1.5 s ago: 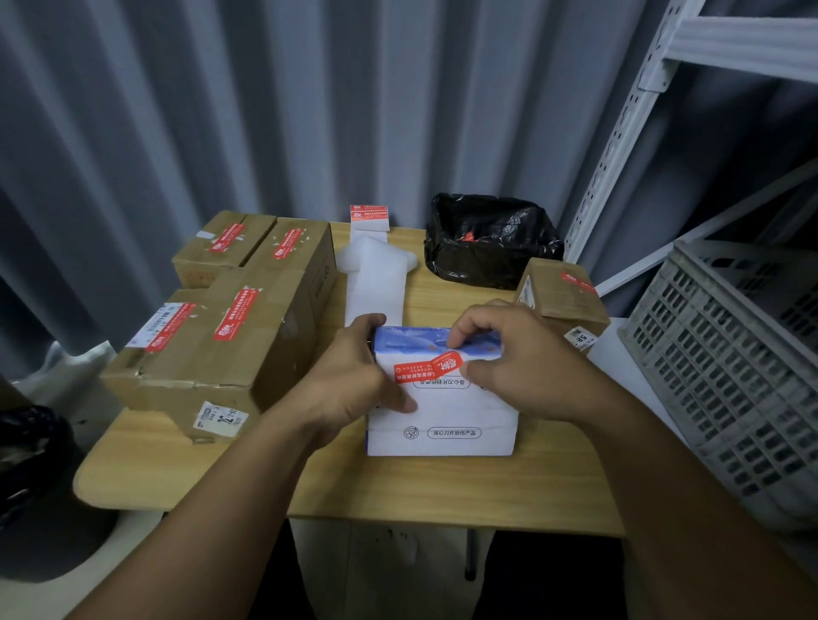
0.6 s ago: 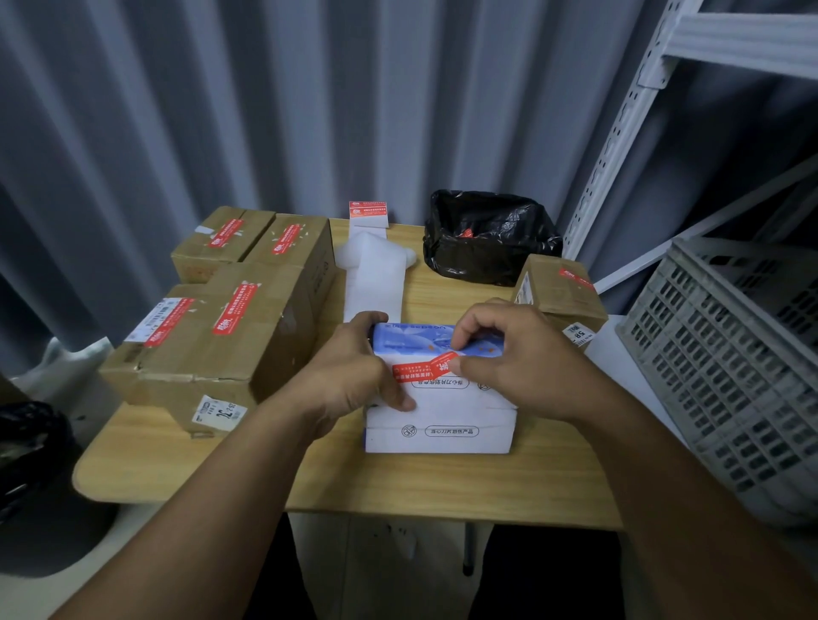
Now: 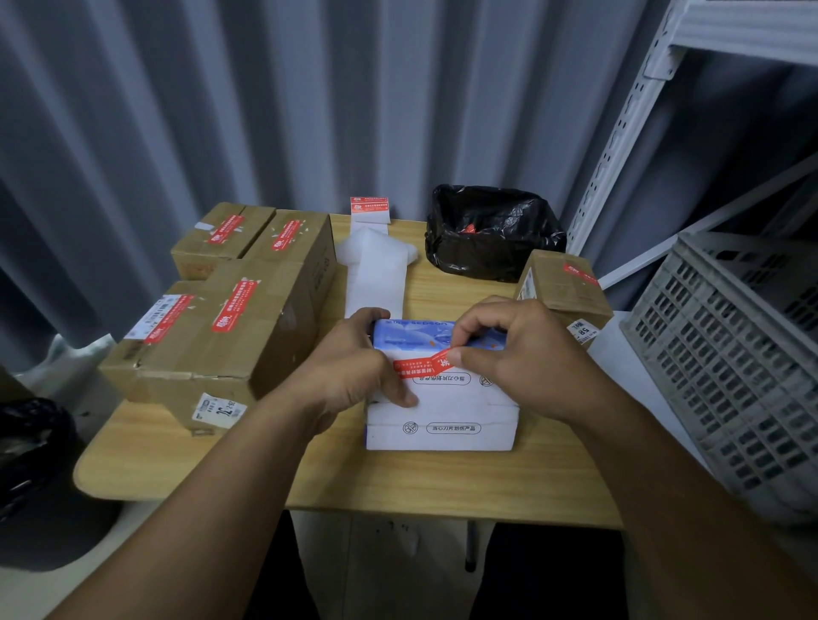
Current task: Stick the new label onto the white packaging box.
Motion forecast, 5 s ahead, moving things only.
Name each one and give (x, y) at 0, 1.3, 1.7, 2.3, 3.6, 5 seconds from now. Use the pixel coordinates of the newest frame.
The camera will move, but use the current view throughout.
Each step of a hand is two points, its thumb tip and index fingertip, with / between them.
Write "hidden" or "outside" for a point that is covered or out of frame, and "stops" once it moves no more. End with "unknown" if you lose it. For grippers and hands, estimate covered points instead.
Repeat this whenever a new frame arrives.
left hand: (406, 414)/(394, 327) (410, 415)/(395, 325) (406, 414)/(394, 327) (412, 400)/(387, 332) (431, 389)/(414, 359) (438, 383)/(422, 375)
right hand: (448, 357)/(457, 355) (447, 357)/(455, 353) (447, 354)/(454, 359) (455, 339)/(459, 329) (452, 331)/(452, 337) (442, 338)/(443, 331)

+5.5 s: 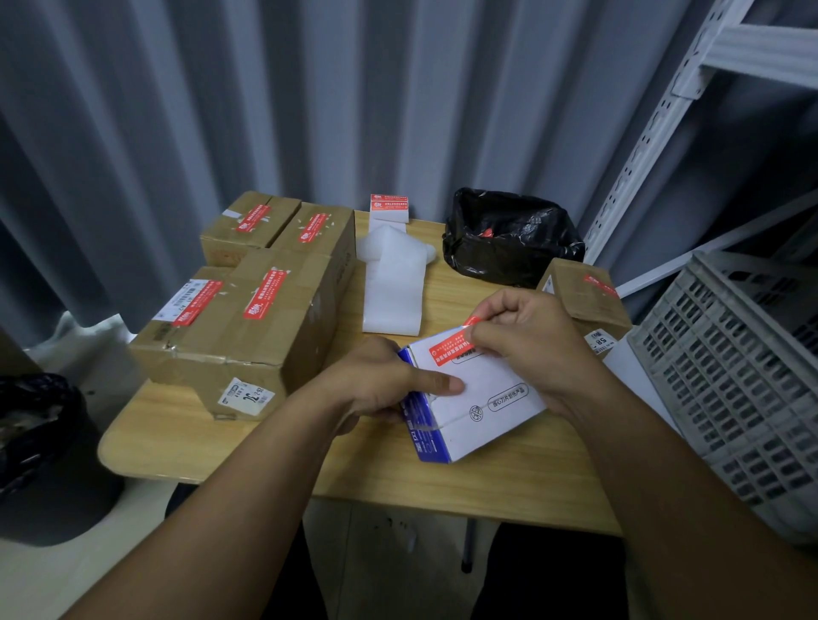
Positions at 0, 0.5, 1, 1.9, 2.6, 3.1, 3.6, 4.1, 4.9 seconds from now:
white and blue packaging box: (469, 394) (464, 388) (466, 390) (470, 382) (460, 387) (453, 388) stops
old red label: (452, 346) (453, 347) (463, 353) (495, 317) (460, 318) (435, 296) (394, 287) (375, 305) (380, 305)
left hand: (459, 383)/(439, 375) (456, 386)/(434, 365) (461, 388)/(436, 358) (433, 373)/(427, 347) (434, 358)/(408, 330) (424, 300)/(426, 301) (390, 288)/(397, 297) (366, 309)/(379, 308) (371, 311)/(381, 312)
right hand: (470, 338)/(470, 327) (464, 351)/(477, 340) (462, 367)/(484, 353) (477, 328)/(497, 317) (463, 320)/(465, 314) (446, 294)/(437, 286) (412, 339)/(418, 340) (415, 324)/(419, 334) (426, 335)/(430, 339)

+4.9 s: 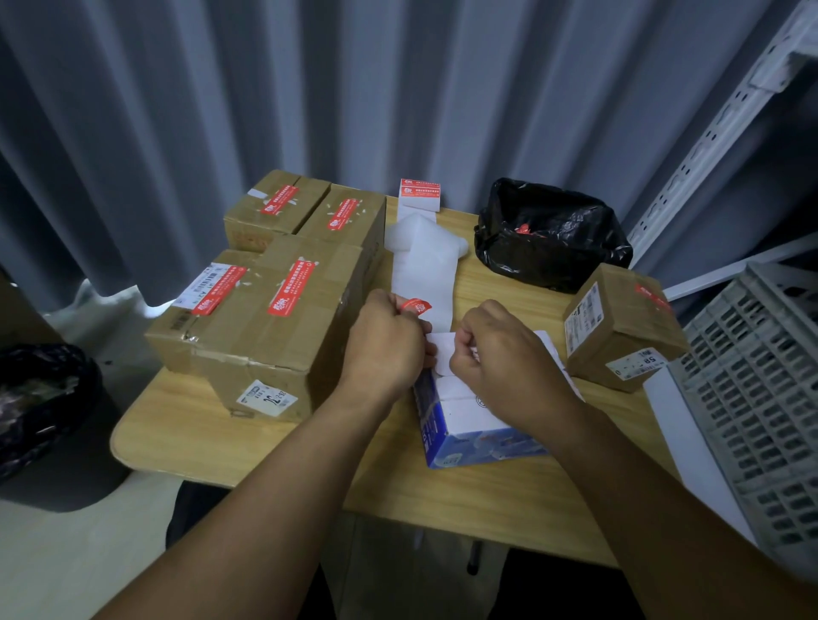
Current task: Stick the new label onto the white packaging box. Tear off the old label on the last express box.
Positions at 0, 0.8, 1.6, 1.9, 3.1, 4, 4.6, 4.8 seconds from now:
white and blue packaging box: (482, 401) (483, 400) (489, 401) (492, 402) (499, 402) stops
old red label: (414, 307) (415, 308) (421, 309) (423, 308) (483, 305) (535, 322) (575, 219) (579, 193)
left hand: (404, 313)/(414, 313) (407, 314)/(414, 313) (422, 307)/(423, 313) (421, 308)/(423, 313) (468, 310)/(477, 313) (523, 314)/(526, 320) (499, 227)/(504, 217) (474, 215)/(466, 208)
right hand: (461, 342)/(465, 347) (476, 339)/(477, 344) (493, 328)/(485, 332) (498, 327)/(489, 329) (504, 297)/(502, 301) (538, 310)/(546, 309) (595, 212)/(593, 209) (592, 191)/(589, 194)

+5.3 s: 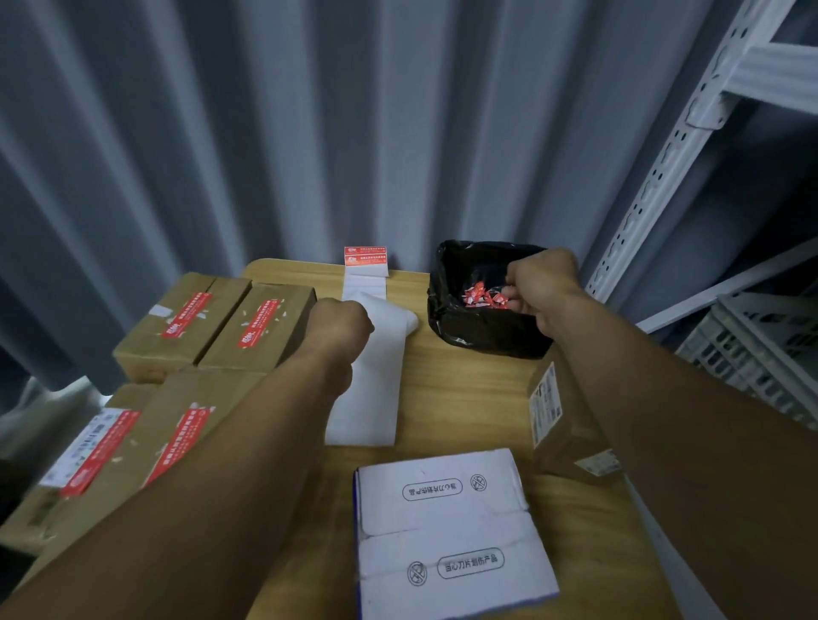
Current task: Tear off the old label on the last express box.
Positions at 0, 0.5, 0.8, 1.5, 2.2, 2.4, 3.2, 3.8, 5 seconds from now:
long white label backing strip: (374, 360) (374, 360) (371, 365) (388, 322) (392, 345) (392, 340) (394, 341) (393, 344) (401, 359)
new red label: hidden hidden hidden hidden (400, 338) (398, 329) (395, 317) (394, 318) (424, 316)
right hand: (515, 278)/(514, 275) (401, 341)/(405, 332) (396, 354)/(397, 346) (436, 364)/(403, 341) (420, 322)/(425, 305) (421, 322)/(431, 307) (417, 318)/(413, 311) (410, 318)/(406, 302) (452, 330)/(450, 324)

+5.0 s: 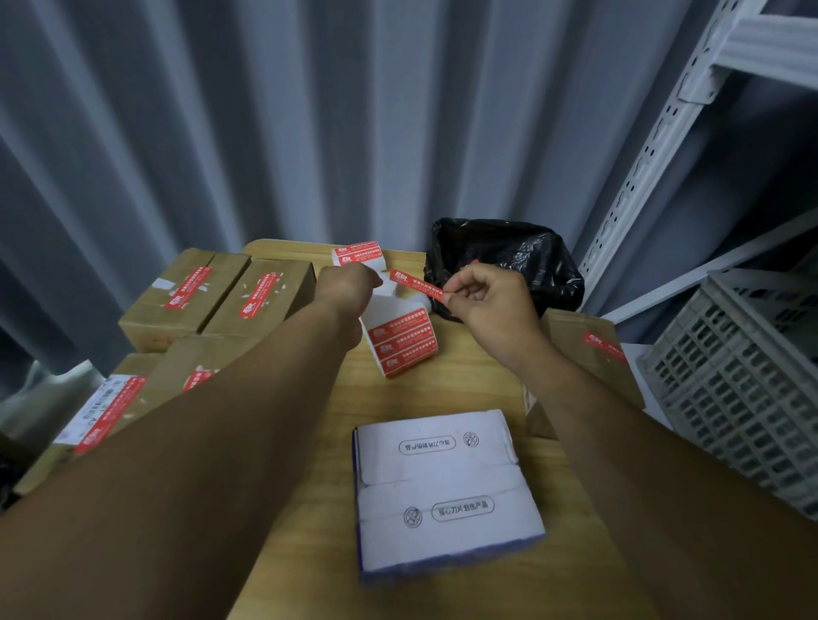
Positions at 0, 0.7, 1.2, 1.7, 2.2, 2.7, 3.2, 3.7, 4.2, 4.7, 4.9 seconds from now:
new red label: (419, 286) (416, 307) (416, 401) (440, 460) (441, 474) (436, 465) (440, 453) (439, 464) (439, 467) stops
left hand: (376, 281)/(366, 275) (367, 294)/(368, 287) (375, 380)/(387, 354) (388, 467)/(396, 423) (389, 471)/(400, 466) (393, 465)/(392, 451) (400, 464)/(400, 432) (399, 477)/(401, 446) (395, 478)/(395, 448) stops
right hand: (446, 301)/(444, 294) (442, 321)/(446, 318) (456, 403)/(455, 404) (480, 459)/(477, 462) (466, 465)/(476, 464) (469, 460)/(471, 425) (473, 446)/(474, 409) (467, 460)/(480, 442) (465, 463)/(480, 445) stops

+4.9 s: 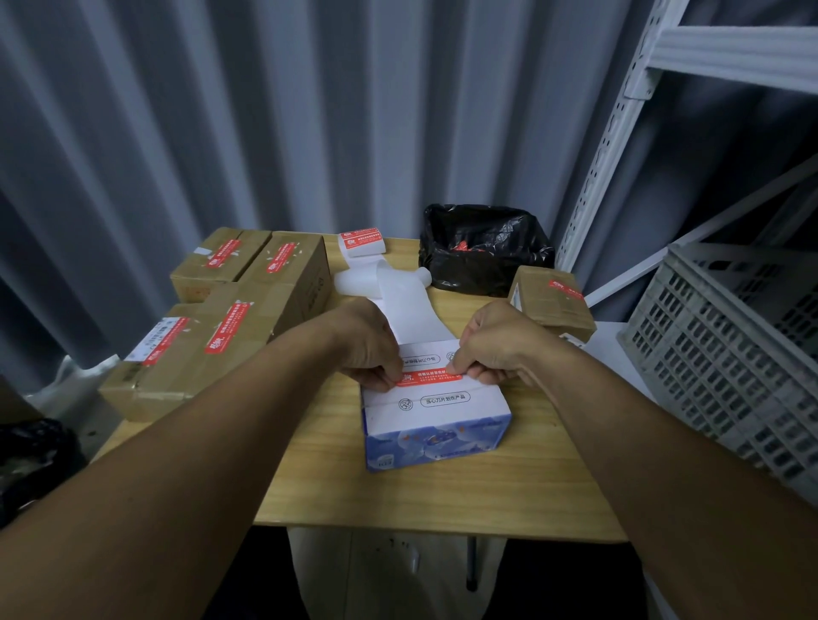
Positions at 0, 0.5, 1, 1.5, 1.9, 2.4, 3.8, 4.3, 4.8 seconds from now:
white and blue packaging box: (435, 405) (435, 405) (435, 405) (435, 405) (435, 405) (418, 406) (399, 442) (380, 429) (379, 406)
new red label: (428, 377) (426, 375) (420, 378) (419, 376) (410, 376) (397, 381) (391, 423) (361, 407) (368, 381)
left hand: (391, 382)/(394, 364) (389, 382)/(392, 365) (394, 379)/(394, 369) (392, 362)/(392, 366) (362, 346)/(363, 351) (359, 362)/(357, 367) (342, 438)/(338, 410) (326, 515)/(334, 410) (330, 435)/(342, 348)
right hand: (448, 373)/(459, 358) (458, 344)/(474, 346) (424, 364)/(470, 337) (410, 360)/(458, 329) (396, 360)/(450, 331) (390, 350)/(446, 328) (438, 393)/(460, 407) (393, 373)/(410, 346) (387, 455)/(381, 355)

